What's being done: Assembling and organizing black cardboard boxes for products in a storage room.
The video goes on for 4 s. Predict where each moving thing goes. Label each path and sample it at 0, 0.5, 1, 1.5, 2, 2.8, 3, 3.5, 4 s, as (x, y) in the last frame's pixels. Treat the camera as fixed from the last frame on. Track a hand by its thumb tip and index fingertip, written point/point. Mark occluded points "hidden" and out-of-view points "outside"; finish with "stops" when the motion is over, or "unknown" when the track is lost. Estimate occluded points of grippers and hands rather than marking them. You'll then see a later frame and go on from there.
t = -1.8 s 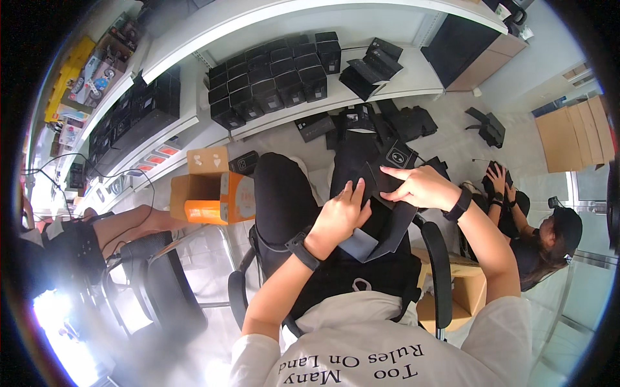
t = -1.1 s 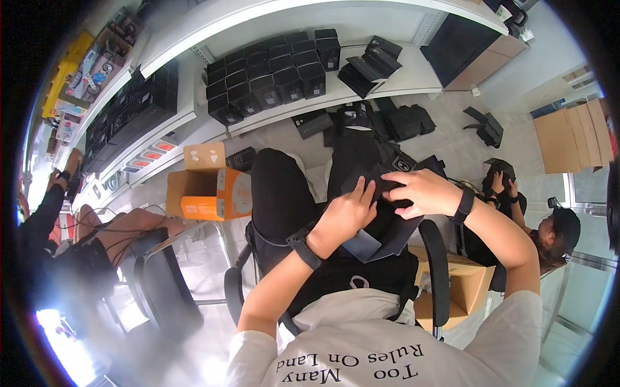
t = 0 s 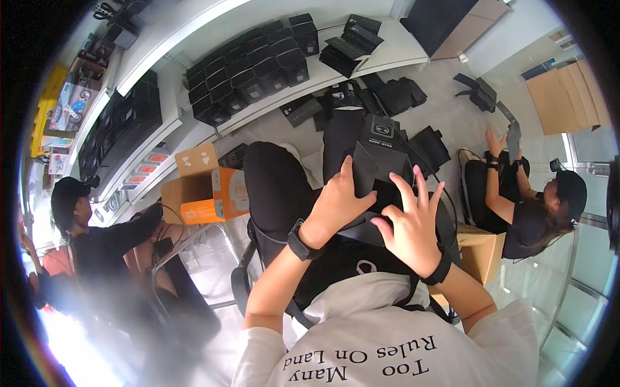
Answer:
black cardboard box with long lid flap: (378, 184) (377, 187) (380, 183) (384, 178) (380, 178) (370, 184) (370, 184) (363, 190) (362, 190)
left hand: (372, 195)/(344, 156) (368, 199)/(342, 164) (372, 193)/(347, 150) (371, 190)/(366, 156) (367, 189)/(363, 162) (367, 187)/(343, 164) (373, 202)/(351, 157) (360, 201)/(339, 164) (359, 200)/(342, 164)
right hand: (382, 218)/(394, 221) (379, 213)/(391, 212) (406, 209)/(410, 167) (381, 165)/(378, 129) (381, 191)/(374, 155) (378, 195)/(378, 163) (376, 191)/(387, 174) (364, 197)/(375, 177) (372, 188)/(371, 174)

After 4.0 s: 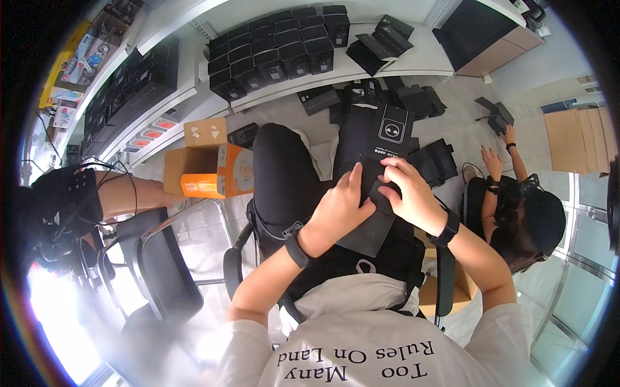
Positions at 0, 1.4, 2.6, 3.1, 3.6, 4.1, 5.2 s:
black cardboard box with long lid flap: (373, 192) (324, 145) (341, 152) (323, 146) (270, 155) (280, 180) (300, 167)
black creased cardboard insert: (434, 162) (434, 162) (434, 162) (434, 162) (434, 162) (435, 143) (461, 127)
left hand: (368, 201)/(358, 162) (288, 153)/(294, 124) (302, 166)/(313, 156) (317, 194)/(307, 174) (296, 201)/(290, 192) (286, 217)/(284, 205) (299, 200)/(297, 198)
right hand: (383, 191)/(385, 177) (422, 162)/(417, 152) (386, 146)/(369, 143) (368, 140)/(357, 144) (458, 127)/(454, 128) (409, 169)/(409, 169) (460, 164)/(465, 165)

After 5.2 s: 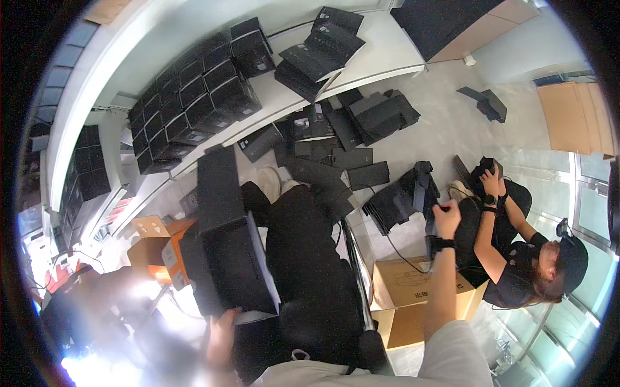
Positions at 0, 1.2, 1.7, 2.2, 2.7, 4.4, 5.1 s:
black cardboard box with long lid flap: (232, 269) outside outside outside outside outside (189, 374)
black creased cardboard insert: (424, 198) outside outside outside outside (249, 348) (258, 362)
left hand: (233, 315)/(234, 307) outside/(155, 355) (189, 374)/(190, 348) (185, 368)/(203, 357) outside/(240, 373) (215, 349)/(209, 320) (225, 346)/(228, 337)
right hand: (436, 205)/(443, 206) outside (267, 378)/(256, 355) (268, 378)/(258, 358) outside/(253, 371) (259, 330)/(260, 317) (276, 355)/(261, 320)

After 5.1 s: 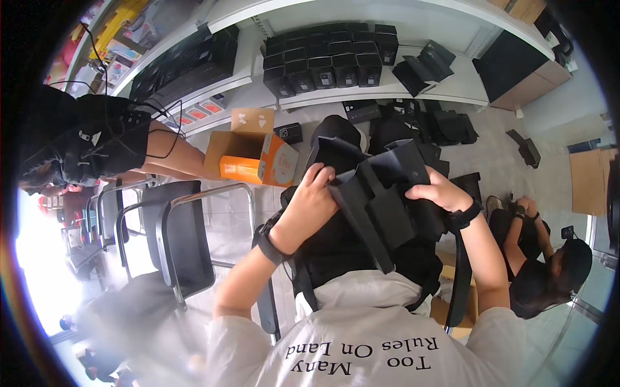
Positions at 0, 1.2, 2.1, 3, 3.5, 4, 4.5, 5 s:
black cardboard box with long lid flap: (335, 161) (309, 173) (306, 163) (317, 169) (332, 151) (309, 139) (323, 145) (332, 145)
black creased cardboard insert: (385, 201) (363, 196) (361, 173) (395, 162) (393, 187) (367, 167) (385, 150) (403, 145)
left hand: (329, 204)/(338, 194) (336, 223)/(327, 202) (327, 199)/(322, 184) (345, 213)/(342, 191) (334, 185)/(336, 174) (338, 175)/(320, 158) (353, 200)/(347, 172) (329, 189)/(341, 172)
right hand: (409, 190)/(399, 165) (366, 184)/(370, 154) (340, 134)/(345, 136) (434, 100)/(416, 117) (421, 122)/(407, 137) (361, 126)/(372, 116) (386, 123)/(392, 110) (421, 117)/(435, 105)

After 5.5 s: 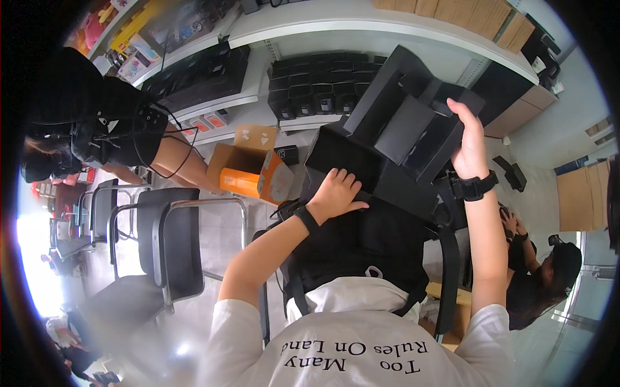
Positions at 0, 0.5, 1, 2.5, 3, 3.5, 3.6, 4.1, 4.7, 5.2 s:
black cardboard box with long lid flap: (346, 163) (344, 138) (366, 225) (381, 167) stops
black creased cardboard insert: (412, 118) (429, 138) (362, 178) (360, 171) (361, 153) (366, 164) (367, 163) (374, 165) (379, 172) (375, 174)
left hand: (366, 212)/(356, 187) (343, 177)/(352, 173) (337, 212)/(339, 191) (345, 140)/(353, 149) (341, 119)/(355, 129) (360, 122)/(370, 132) (360, 121)/(370, 130) (362, 121)/(372, 131) (352, 131)/(367, 141) (344, 138)/(363, 147)
right hand: (452, 102)/(450, 98) (482, 116)/(469, 113) (385, 156)/(380, 160) (362, 150)/(377, 150) (376, 155)/(381, 155) (377, 130)/(373, 132) (378, 132)/(373, 135) (389, 134)/(385, 139) (409, 138)/(395, 145) (404, 162)/(393, 159)

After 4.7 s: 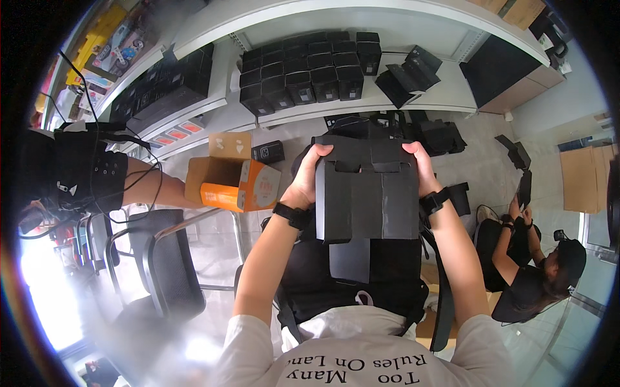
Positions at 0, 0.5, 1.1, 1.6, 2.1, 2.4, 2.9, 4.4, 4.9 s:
black creased cardboard insert: (366, 189) (362, 192) (355, 199) (357, 196) (360, 192) (358, 198) (359, 194) (357, 179) (344, 175)
left hand: (329, 144)/(349, 152) (320, 154)/(345, 158) (308, 157)/(338, 161) (315, 153)/(335, 157) (313, 149)/(333, 156) (308, 152)/(334, 155) (331, 149)/(348, 155) (326, 132)/(351, 134) (324, 126)/(346, 134)
right hand: (401, 142)/(385, 150) (397, 176)/(382, 171) (394, 180)/(374, 175) (398, 172)/(380, 172) (395, 167)/(388, 174) (392, 169)/(387, 175) (370, 168)/(363, 158) (367, 128)/(344, 143) (335, 164)/(362, 138)

